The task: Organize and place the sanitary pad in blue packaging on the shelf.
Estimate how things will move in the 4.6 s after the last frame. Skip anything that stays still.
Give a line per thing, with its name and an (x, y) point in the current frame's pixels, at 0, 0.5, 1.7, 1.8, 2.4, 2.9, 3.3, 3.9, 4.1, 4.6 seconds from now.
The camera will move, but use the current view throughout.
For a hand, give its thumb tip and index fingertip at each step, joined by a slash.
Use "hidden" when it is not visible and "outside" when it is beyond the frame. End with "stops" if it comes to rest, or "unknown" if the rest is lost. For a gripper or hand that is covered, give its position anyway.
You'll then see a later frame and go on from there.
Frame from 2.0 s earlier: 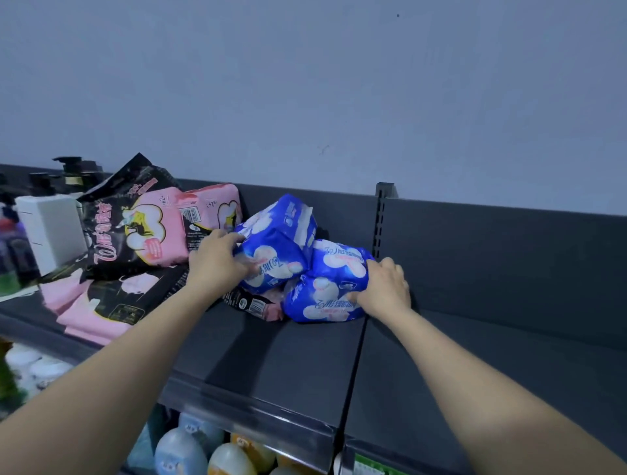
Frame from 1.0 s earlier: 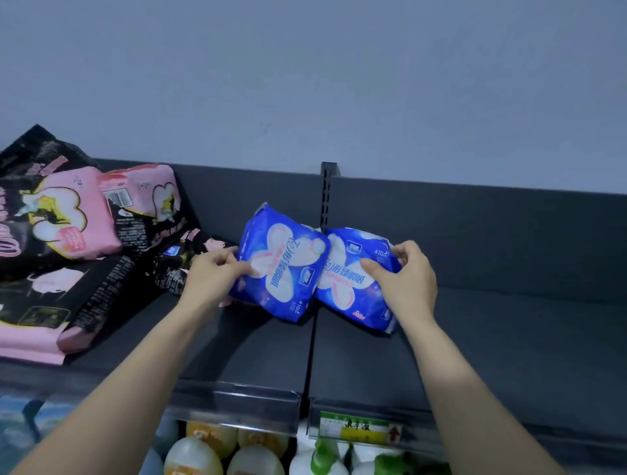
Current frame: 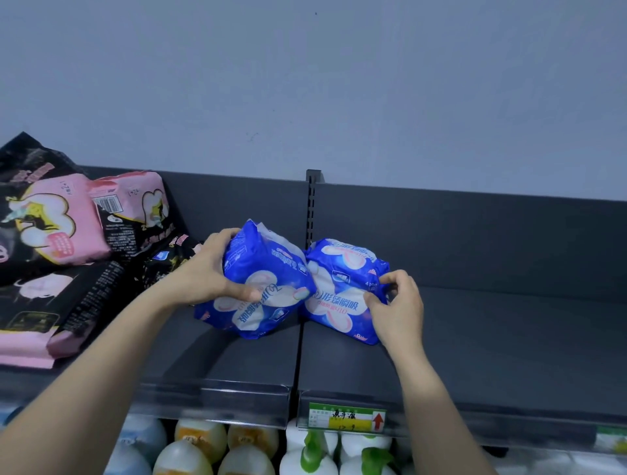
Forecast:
blue sanitary pad pack: (257, 281) (261, 246) (346, 266) (378, 272) outside outside hidden outside outside outside
blue sanitary pad pack: (345, 289) (346, 285) (459, 301) (507, 311) outside hidden hidden hidden hidden hidden
left hand: (262, 305)/(258, 237) (249, 255)/(231, 230) (317, 243)/(299, 260) (345, 248)/(328, 261) outside outside outside outside outside outside
right hand: (370, 295)/(378, 286) (363, 289)/(376, 292) (497, 305)/(530, 325) (546, 316)/(586, 339) outside unknown

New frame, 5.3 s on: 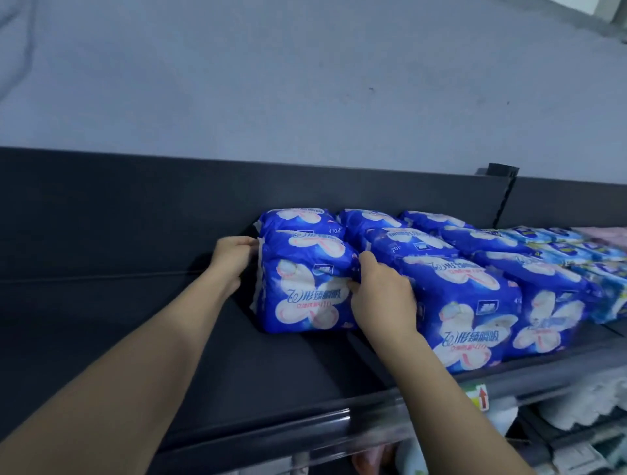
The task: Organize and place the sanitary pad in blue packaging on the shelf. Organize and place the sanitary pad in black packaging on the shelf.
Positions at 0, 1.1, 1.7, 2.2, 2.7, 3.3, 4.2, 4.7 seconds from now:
blue sanitary pad pack: (309, 283) (325, 287) (333, 294) stops
left hand: (261, 252)/(267, 250) (288, 323)/(267, 276) outside unknown
right hand: (361, 274)/(361, 264) (334, 312)/(371, 245) outside/(182, 436) unknown

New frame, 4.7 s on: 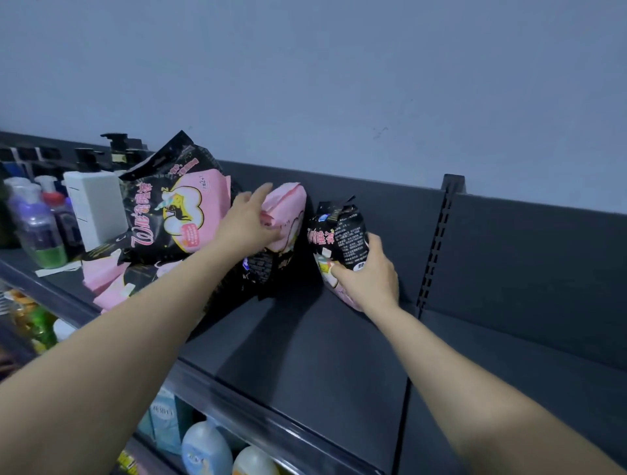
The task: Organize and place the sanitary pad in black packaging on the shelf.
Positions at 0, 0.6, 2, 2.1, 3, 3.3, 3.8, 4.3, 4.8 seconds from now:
black and pink sanitary pad pack: (341, 254) (393, 264) (443, 302) (441, 301) outside hidden hidden hidden hidden
black and pink sanitary pad pack: (274, 233) (311, 286) (349, 323) (347, 337) outside hidden hidden hidden hidden
left hand: (279, 231)/(271, 191) (309, 276)/(296, 261) (353, 310)/(340, 272) (350, 329)/(342, 300) (572, 370)/(570, 313) outside unknown
right hand: (331, 262)/(355, 239) (401, 263)/(420, 242) (450, 317)/(467, 295) (439, 301)/(462, 291) outside unknown

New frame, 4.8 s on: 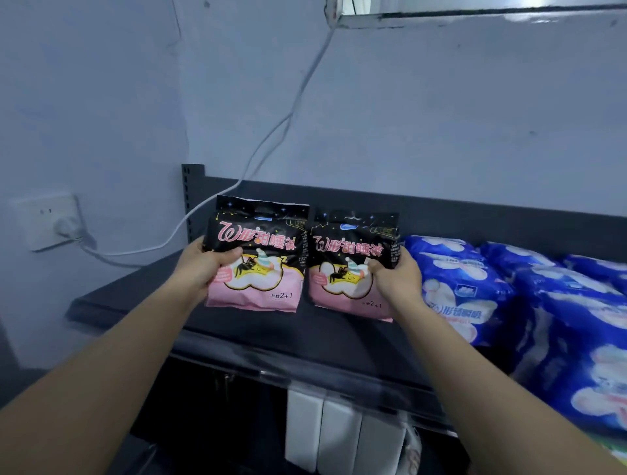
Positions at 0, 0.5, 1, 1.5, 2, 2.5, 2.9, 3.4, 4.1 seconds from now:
black and pink sanitary pad pack: (353, 265) (347, 250) (345, 242) (340, 238) (356, 247) hidden hidden hidden hidden
black and pink sanitary pad pack: (258, 256) (274, 243) (277, 233) (277, 233) (280, 242) (280, 242) hidden hidden hidden
left hand: (242, 256)/(235, 241) (259, 247)/(253, 234) (264, 239)/(262, 226) (261, 242)/(249, 228) (186, 291)/(164, 271) unknown
right hand: (370, 258)/(377, 250) (364, 249)/(380, 245) (367, 244)/(372, 239) (359, 245)/(382, 216) (282, 285)/(283, 258) outside unknown

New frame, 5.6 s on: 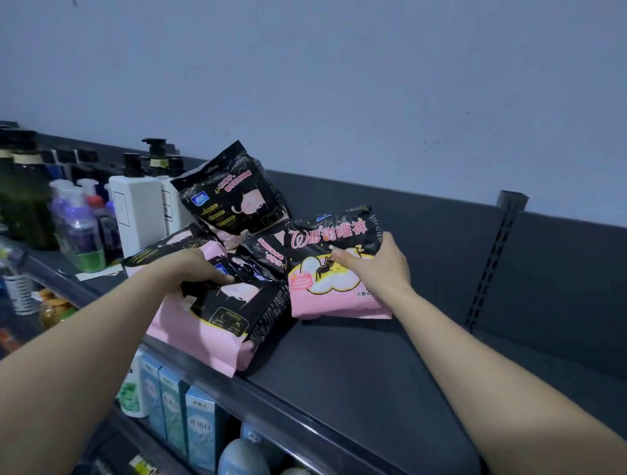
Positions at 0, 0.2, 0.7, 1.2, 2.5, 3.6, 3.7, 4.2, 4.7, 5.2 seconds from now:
black and pink sanitary pad pack: (335, 266) (353, 272) (388, 280) (394, 281) hidden hidden hidden hidden hidden hidden
black and pink sanitary pad pack: (223, 311) (236, 303) (308, 287) (333, 346) outside hidden hidden hidden hidden hidden
left hand: (234, 282)/(206, 284) (235, 264)/(230, 260) (328, 240)/(323, 246) (328, 326)/(323, 313) outside unknown
right hand: (331, 249)/(365, 244) (350, 255)/(386, 254) (386, 258)/(424, 263) (395, 272)/(434, 269) unknown

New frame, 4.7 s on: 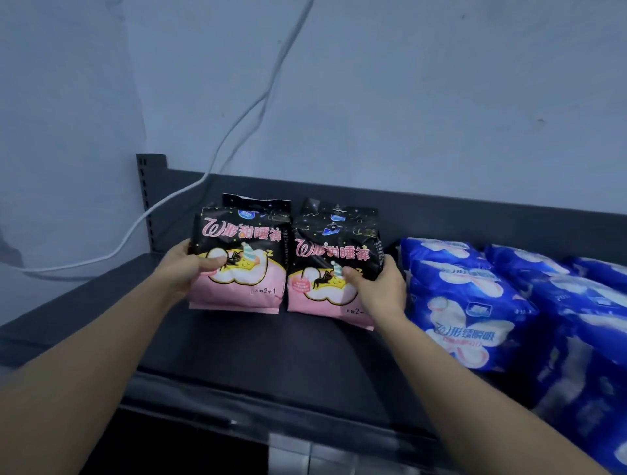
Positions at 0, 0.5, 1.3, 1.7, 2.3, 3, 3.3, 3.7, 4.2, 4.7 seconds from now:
black and pink sanitary pad pack: (333, 273) (329, 269) (353, 281) (353, 281) hidden hidden hidden hidden hidden hidden
black and pink sanitary pad pack: (239, 259) (245, 252) (256, 264) (256, 264) hidden hidden hidden hidden hidden hidden
left hand: (223, 266)/(219, 245) (231, 257)/(229, 240) (102, 342)/(79, 308) unknown
right hand: (344, 267)/(366, 262) (341, 266)/(368, 254) (270, 329)/(280, 285) outside/(34, 461) unknown

